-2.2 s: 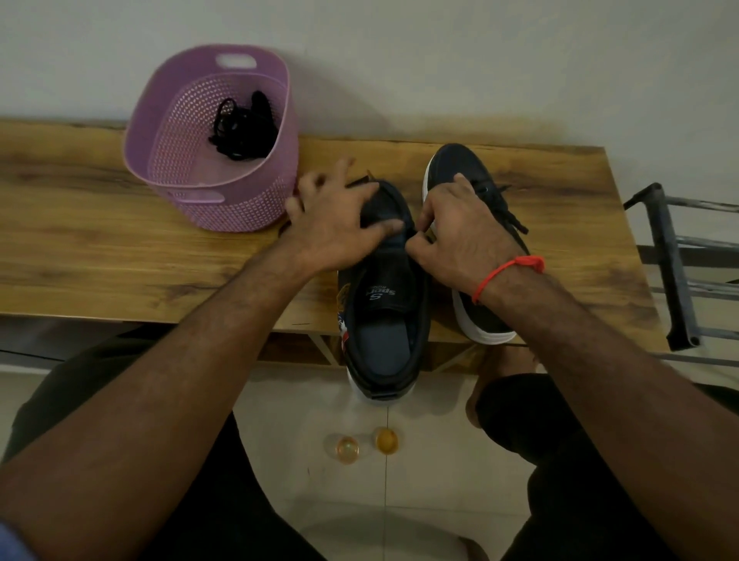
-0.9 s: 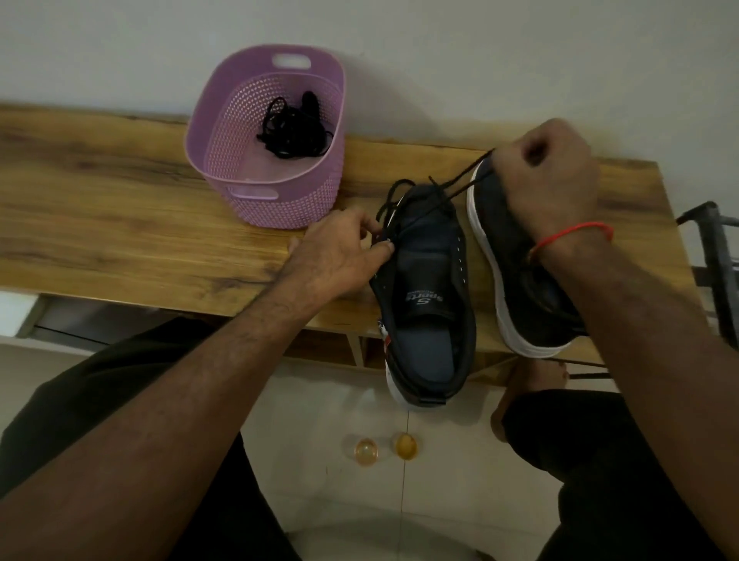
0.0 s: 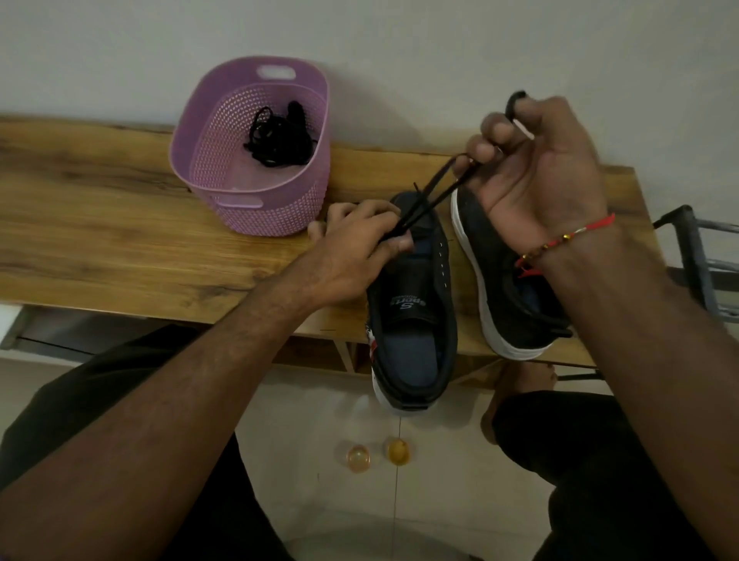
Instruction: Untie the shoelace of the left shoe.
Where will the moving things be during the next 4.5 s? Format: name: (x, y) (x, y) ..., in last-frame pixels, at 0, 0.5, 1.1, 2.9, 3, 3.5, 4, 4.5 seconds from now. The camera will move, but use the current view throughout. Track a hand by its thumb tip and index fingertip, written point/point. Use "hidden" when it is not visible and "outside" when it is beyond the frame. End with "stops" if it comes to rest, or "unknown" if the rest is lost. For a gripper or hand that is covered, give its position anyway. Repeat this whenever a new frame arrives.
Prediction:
black sneaker with white sole: (410, 301) (412, 301) (413, 302) (422, 308) (422, 307) (413, 329) (413, 313) (424, 302)
black sneaker with white sole: (506, 272) (506, 272) (506, 272) (506, 272) (506, 272) (506, 272) (506, 272) (544, 276)
black shoelace: (456, 179) (426, 196) (502, 175) hidden hidden (377, 205) (303, 236) (274, 269)
left hand: (410, 239)/(412, 245) (422, 219)/(425, 195) (429, 236)/(438, 243) (444, 265)/(455, 233) (445, 257)/(452, 246) (382, 182)/(419, 192) (286, 234)/(291, 223) (440, 304)/(422, 237)
right hand: (502, 110)/(510, 123) (414, 219)/(401, 228) (492, 135)/(497, 132) unknown

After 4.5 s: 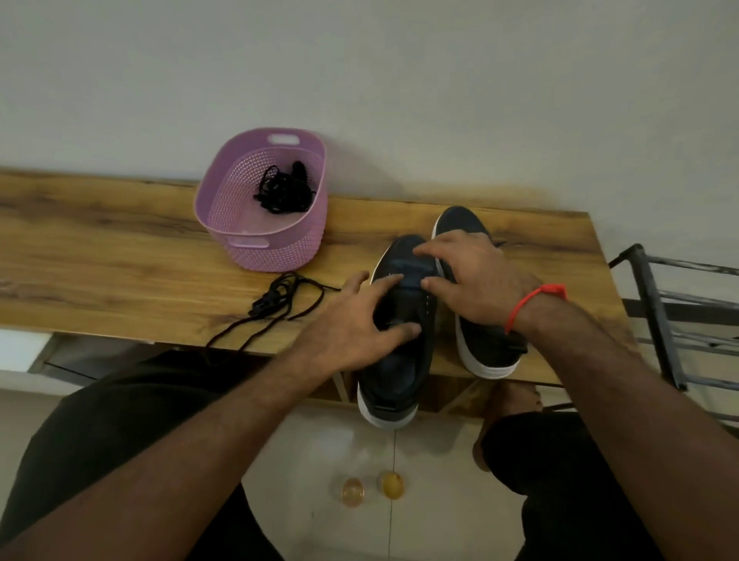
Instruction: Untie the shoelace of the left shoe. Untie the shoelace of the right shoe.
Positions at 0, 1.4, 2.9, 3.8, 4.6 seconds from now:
black sneaker with white sole: (401, 324) (375, 262) stops
left hand: (415, 326)/(401, 271) (450, 273)/(457, 246) (478, 304)/(451, 259) (460, 269)/(459, 276) (467, 312)/(456, 242)
right hand: (421, 276)/(413, 242) (470, 296)/(466, 259) (518, 244)/(512, 240) (492, 275)/(473, 255) (559, 236)/(559, 240)

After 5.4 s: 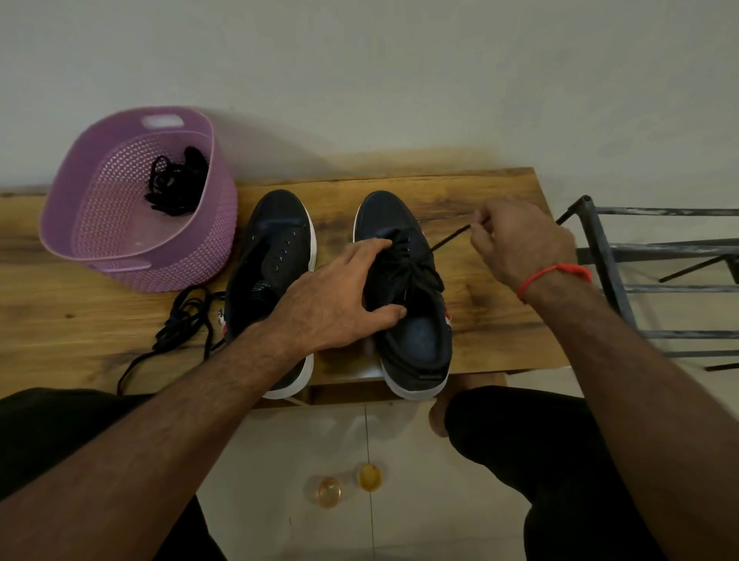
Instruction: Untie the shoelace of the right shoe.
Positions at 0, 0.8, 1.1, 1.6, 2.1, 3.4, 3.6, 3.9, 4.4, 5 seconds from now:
black shoelace: (423, 259) (416, 264) (413, 266) (406, 270) (397, 269) (384, 259) (383, 259) (393, 269) (398, 269) (400, 270)
left hand: (406, 309)/(387, 233) (407, 315)/(400, 222) (408, 315)/(397, 224) (390, 307)/(391, 242) (370, 261)/(397, 265) (310, 175)/(320, 182) (320, 202)/(290, 176) (384, 264)/(397, 252) (392, 265)/(392, 265) (389, 269)/(398, 262)
right hand: (474, 218)/(476, 219) (434, 253)/(420, 248) (429, 249)/(429, 250) (433, 252)/(413, 211) (411, 275)/(403, 269) (389, 310)/(382, 253) (389, 307)/(382, 252) (405, 278)/(396, 264) (414, 268)/(401, 263) (408, 265)/(407, 260)

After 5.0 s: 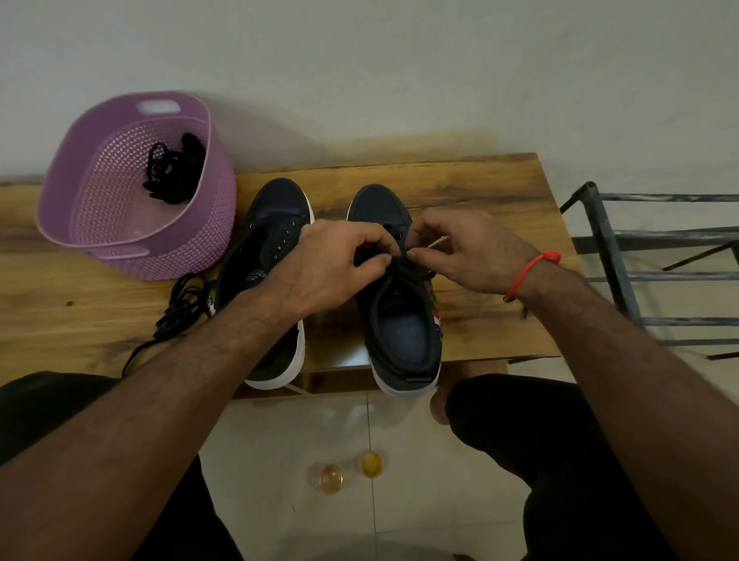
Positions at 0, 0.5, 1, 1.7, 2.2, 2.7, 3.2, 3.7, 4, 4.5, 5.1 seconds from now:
black sneaker with white sole: (395, 289) (395, 290) (395, 290) (395, 289) (395, 290) (376, 267) stops
black shoelace: (401, 257) (394, 256) (396, 253) (394, 254) (398, 252) (391, 224) (396, 215) (382, 209) (376, 207) (383, 220) (337, 237)
left hand: (389, 255)/(398, 248) (392, 255)/(388, 252) (392, 250)/(400, 243) (389, 249)/(393, 252) (396, 231)/(398, 266) (336, 148)/(366, 198) (366, 159)/(393, 210) (292, 129)/(309, 141) (292, 113)/(329, 125) (334, 211)/(337, 189) (256, 131)/(272, 121)
right hand: (409, 251)/(407, 246) (398, 264)/(396, 253) (403, 263)/(402, 259) (397, 260)/(395, 254) (403, 261)/(399, 255) (448, 195)/(451, 205) (467, 157)/(438, 168) (496, 173)/(509, 140) (490, 193)/(503, 146) (422, 221)/(432, 203) (394, 283)/(389, 212)

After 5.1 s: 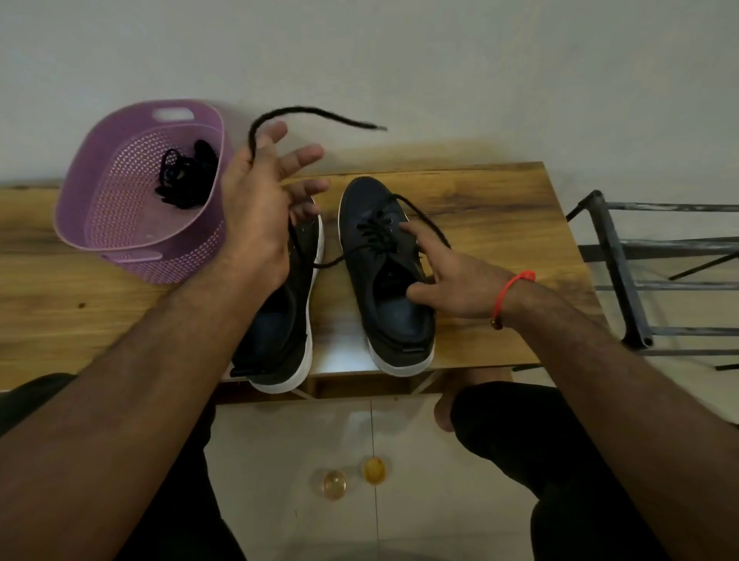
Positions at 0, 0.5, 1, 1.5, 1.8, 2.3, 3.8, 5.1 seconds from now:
black sneaker with white sole: (387, 275) (395, 279) (390, 282) stops
black shoelace: (346, 243) (387, 244) (389, 241) (392, 246) (390, 243) (396, 244) (404, 196) (387, 243)
left hand: (271, 140)/(285, 130) (393, 270)/(364, 193) (368, 280)/(346, 198) (384, 259)/(389, 233) (383, 249)/(383, 243) (386, 251)/(390, 240) (262, 136)/(296, 150) (374, 277)/(351, 195)
right hand: (403, 290)/(397, 219) (398, 268)/(401, 233) (418, 258)/(411, 234) (405, 254)/(406, 248) (400, 254)/(393, 242) (404, 247)/(402, 252) (538, 159)/(526, 184) (410, 268)/(397, 207)

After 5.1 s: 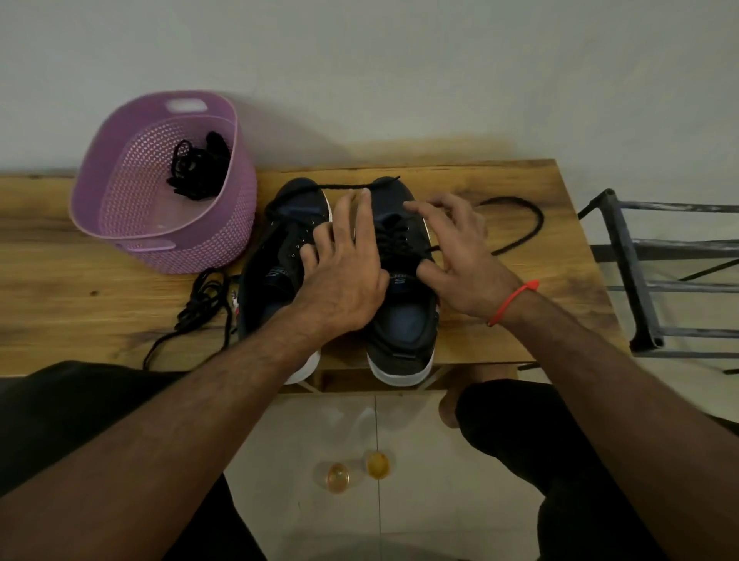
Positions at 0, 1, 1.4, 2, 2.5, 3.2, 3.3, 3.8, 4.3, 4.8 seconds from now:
black sneaker with white sole: (402, 281) (401, 281) (404, 289) (406, 296) (408, 297) (405, 290) stops
black shoelace: (398, 237) (405, 238) (395, 242) (392, 246) (409, 248) (376, 227) (376, 229) (380, 234) (398, 242) (395, 247)
left hand: (384, 271)/(363, 188) (399, 243)/(393, 232) (385, 212)/(386, 245) (375, 202)/(380, 220) (406, 252)/(402, 244) (326, 168)/(315, 170) (345, 195)/(339, 175) (354, 193)/(339, 188) (385, 237)/(379, 226) (408, 271)/(365, 193)
right hand: (420, 262)/(409, 201) (410, 259)/(423, 254) (418, 267)/(436, 266) (416, 274)/(433, 272) (415, 273)/(433, 272) (422, 265)/(434, 263) (421, 266)/(433, 264) (419, 266)/(432, 262) (418, 265)/(431, 261) (410, 263)/(407, 241)

